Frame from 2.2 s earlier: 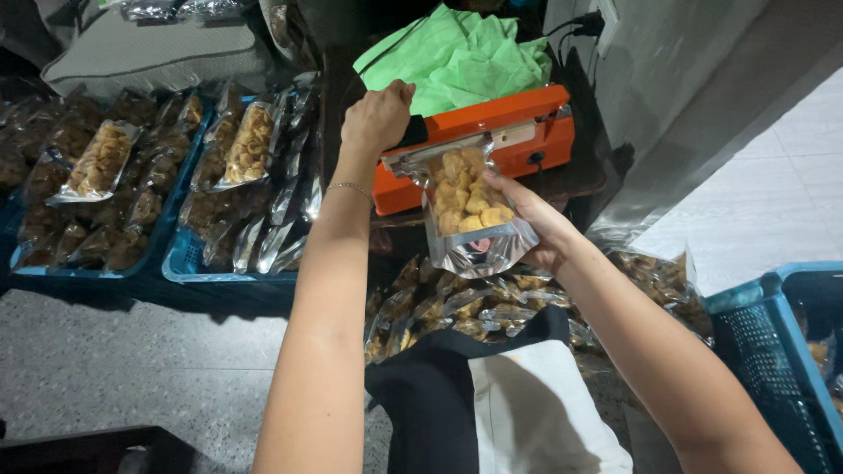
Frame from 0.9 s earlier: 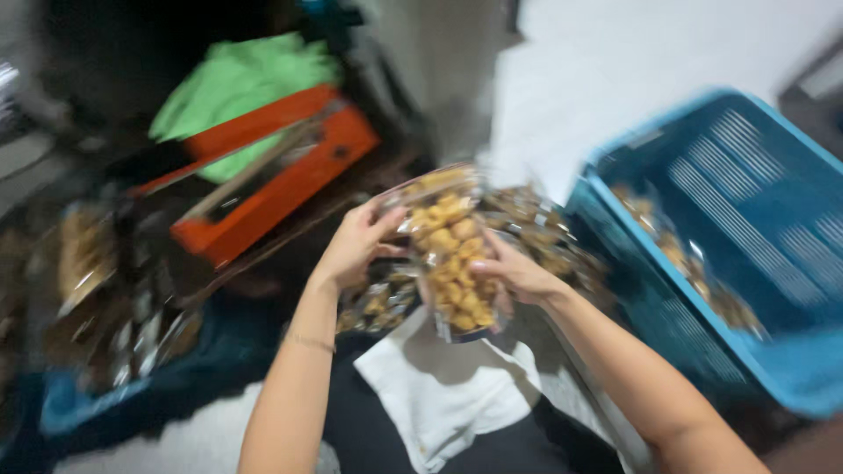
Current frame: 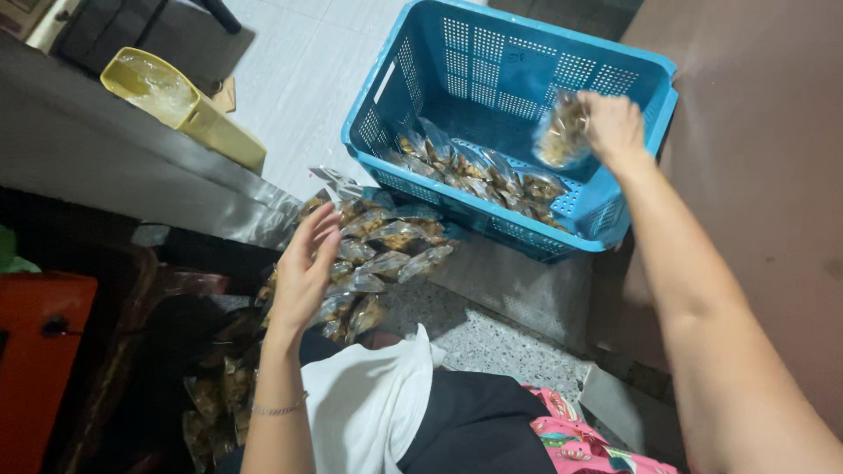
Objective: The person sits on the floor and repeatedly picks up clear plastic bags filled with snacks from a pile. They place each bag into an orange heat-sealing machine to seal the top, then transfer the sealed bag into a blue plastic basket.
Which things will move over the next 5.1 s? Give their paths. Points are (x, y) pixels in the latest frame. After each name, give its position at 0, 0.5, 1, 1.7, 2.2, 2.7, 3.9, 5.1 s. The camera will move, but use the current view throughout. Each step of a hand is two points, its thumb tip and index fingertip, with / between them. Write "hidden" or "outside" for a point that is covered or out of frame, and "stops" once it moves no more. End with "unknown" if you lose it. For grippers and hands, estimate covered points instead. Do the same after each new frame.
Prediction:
orange heat sealer lever with black handle: outside outside outside outside outside outside (7, 339) outside
clear bag of snacks: (564, 133) (566, 201) (541, 211) (536, 196) (571, 202) stops
clear bag of snacks: (365, 316) (365, 316) (356, 320) (367, 317) (243, 363) outside outside outside
left hand: (338, 233)/(331, 204) (327, 282)/(319, 260) (355, 326)/(344, 314) (357, 322)/(358, 316) (184, 368)/(194, 355) outside outside outside
right hand: (587, 109)/(575, 101) (569, 193)/(573, 181) (458, 192)/(447, 176) (513, 193)/(510, 159) (285, 328)/(245, 283) outside outside outside

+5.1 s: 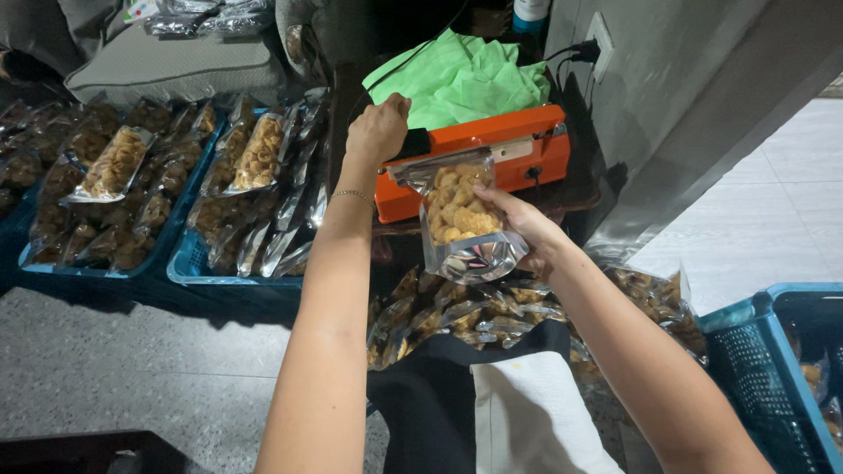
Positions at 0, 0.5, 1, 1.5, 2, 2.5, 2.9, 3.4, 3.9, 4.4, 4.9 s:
orange heat sealer lever with black handle: (468, 133) (468, 133) (469, 134) (466, 114) stops
clear bag of snacks: (462, 213) (463, 213) (463, 215) (495, 257) (619, 296) (832, 379) outside (839, 380) (833, 351) stops
clear bag of snacks: (732, 438) (732, 438) (732, 438) (732, 438) (732, 438) (732, 438) (732, 438) (732, 438) (732, 438) (706, 431) (730, 359)
left hand: (405, 100)/(399, 109) (406, 99)/(399, 110) (407, 100)/(400, 107) (517, 111)/(512, 109) (572, 223)/(564, 213) outside outside (685, 278)/(685, 260) (699, 307)/(701, 289) (735, 416)/(750, 389) (683, 310)/(712, 295)
right hand: (479, 189)/(460, 204) (478, 188)/(461, 204) (480, 194)/(459, 206) (525, 272)/(510, 234) (659, 328)/(646, 271) outside outside outside outside (731, 449)/(727, 429) (755, 375)/(804, 298)

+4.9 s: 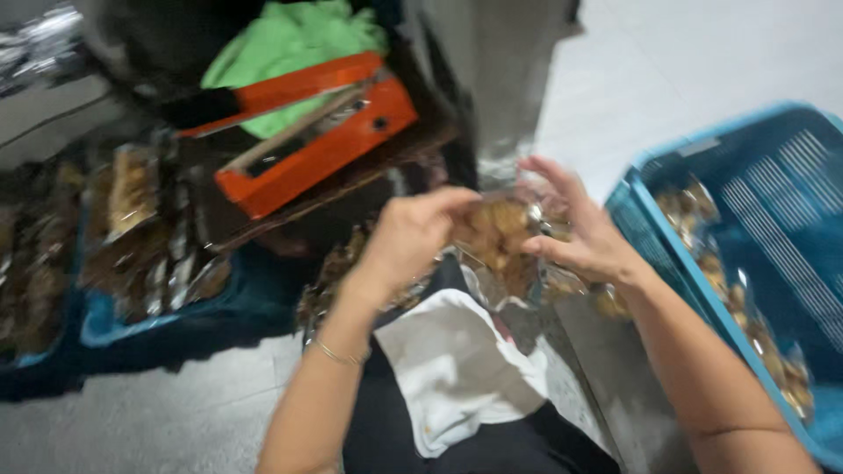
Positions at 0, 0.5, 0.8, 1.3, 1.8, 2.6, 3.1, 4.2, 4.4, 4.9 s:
orange heat sealer lever with black handle: (274, 93) (289, 99) (302, 100) (313, 108) (319, 113) (320, 113) (321, 113) (316, 107) (307, 98) (275, 93)
clear bag of snacks: (498, 246) (321, 223) (292, 201) (274, 193) (278, 191) (275, 189) (276, 190) (284, 195) (302, 206) (373, 228)
left hand: (445, 219)/(464, 197) (157, 60)/(164, 65) (178, 56)/(172, 61) (196, 88)/(194, 100) (203, 97)/(206, 109) (207, 97)/(210, 100) (207, 98)/(214, 103) (197, 79)/(196, 86) (195, 57)/(184, 44) (324, 159)/(322, 150)
right hand: (523, 252)/(537, 174) (332, 208)/(320, 227) (298, 184)/(289, 204) (269, 169)/(265, 189) (271, 164)/(267, 182) (266, 160)/(261, 180) (268, 162)/(265, 182) (280, 174)/(275, 192) (305, 199)/(305, 210) (386, 246)/(383, 221)

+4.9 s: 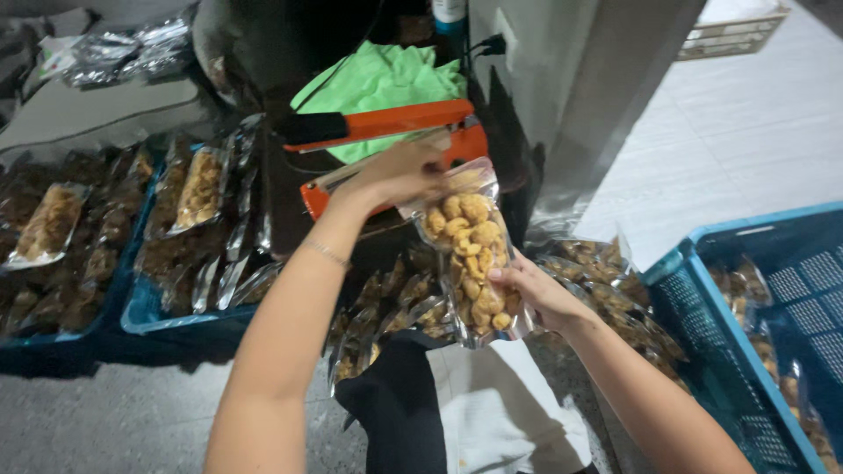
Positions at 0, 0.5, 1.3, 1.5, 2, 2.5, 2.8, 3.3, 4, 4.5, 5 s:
orange heat sealer lever with black handle: (379, 122) (379, 122) (379, 122) (379, 122) (379, 122) (379, 122) (379, 122) (379, 122) (397, 124) (399, 132) (399, 137)
clear bag of snacks: (473, 254) (580, 273) outside outside (798, 314) (795, 322) stops
clear bag of snacks: hidden hidden (745, 360) (745, 360) (745, 360) (712, 371) (706, 381) (673, 325) (400, 214) (384, 201) (381, 198)
left hand: (448, 184)/(442, 174) (530, 208)/(536, 207) (698, 219)/(701, 198) (619, 213)/(621, 195) (599, 223)/(601, 206) (650, 279)/(652, 265) (675, 339)/(684, 322) (605, 288)/(639, 270) (328, 74)/(317, 77) (328, 103)/(321, 112) (330, 112)/(325, 123)
right hand: (490, 274)/(479, 249) (597, 302)/(570, 271) outside outside (801, 317)/(821, 316) (700, 386)/(712, 363) (723, 396)/(716, 382) (677, 315)/(687, 260) (411, 190)/(400, 202) (396, 175)/(386, 192) (393, 171)/(382, 187)

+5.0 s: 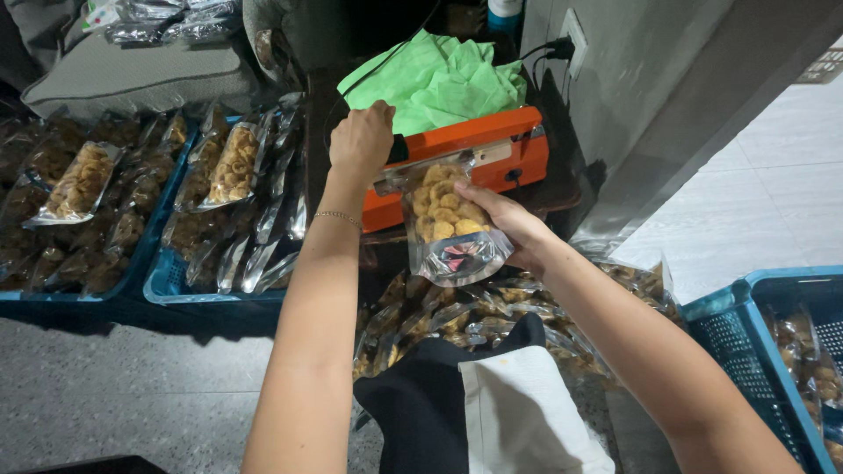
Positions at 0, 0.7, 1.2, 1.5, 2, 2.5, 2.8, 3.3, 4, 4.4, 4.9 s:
orange heat sealer lever with black handle: (450, 137) (453, 137) (452, 139) (451, 137) (450, 137) (452, 132) (432, 111) stops
clear bag of snacks: (449, 217) (445, 218) (448, 217) (447, 217) (451, 224) (455, 230) (497, 271) (691, 339) outside outside outside
left hand: (392, 108)/(382, 118) (396, 115)/(388, 122) (397, 116)/(389, 121) (396, 115)/(389, 120) (393, 114)/(387, 119) (403, 99)/(390, 101) (497, 113)/(487, 106) (585, 238)/(576, 231) outside (728, 298)/(726, 278) (658, 284)/(659, 263)

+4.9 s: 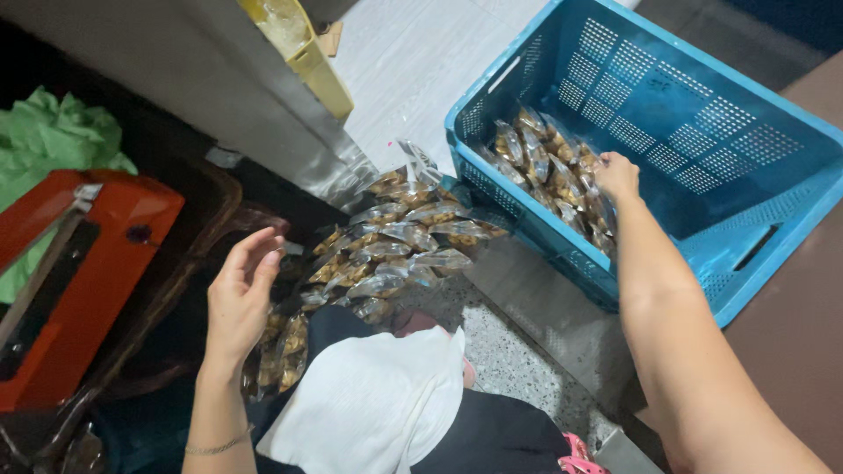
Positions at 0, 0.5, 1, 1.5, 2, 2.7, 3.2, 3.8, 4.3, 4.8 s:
orange heat sealer lever with black handle: (20, 217) (20, 217) (20, 217) (20, 217) (20, 217) hidden hidden (118, 210) (125, 204) (131, 200)
clear bag of snacks: (591, 169) (504, 227) hidden hidden hidden hidden hidden hidden hidden hidden
clear bag of snacks: hidden hidden outside outside outside (142, 359) (64, 370) (53, 374) stops
left hand: (277, 256)/(273, 231) (203, 315)/(195, 294) outside outside outside unknown
right hand: (596, 161)/(604, 153) (271, 266)/(262, 239) outside outside outside/(10, 472) (124, 347)/(133, 340) (25, 351)/(54, 356) (5, 353)/(44, 358) (1, 349)/(37, 356) (2, 349)/(50, 349)

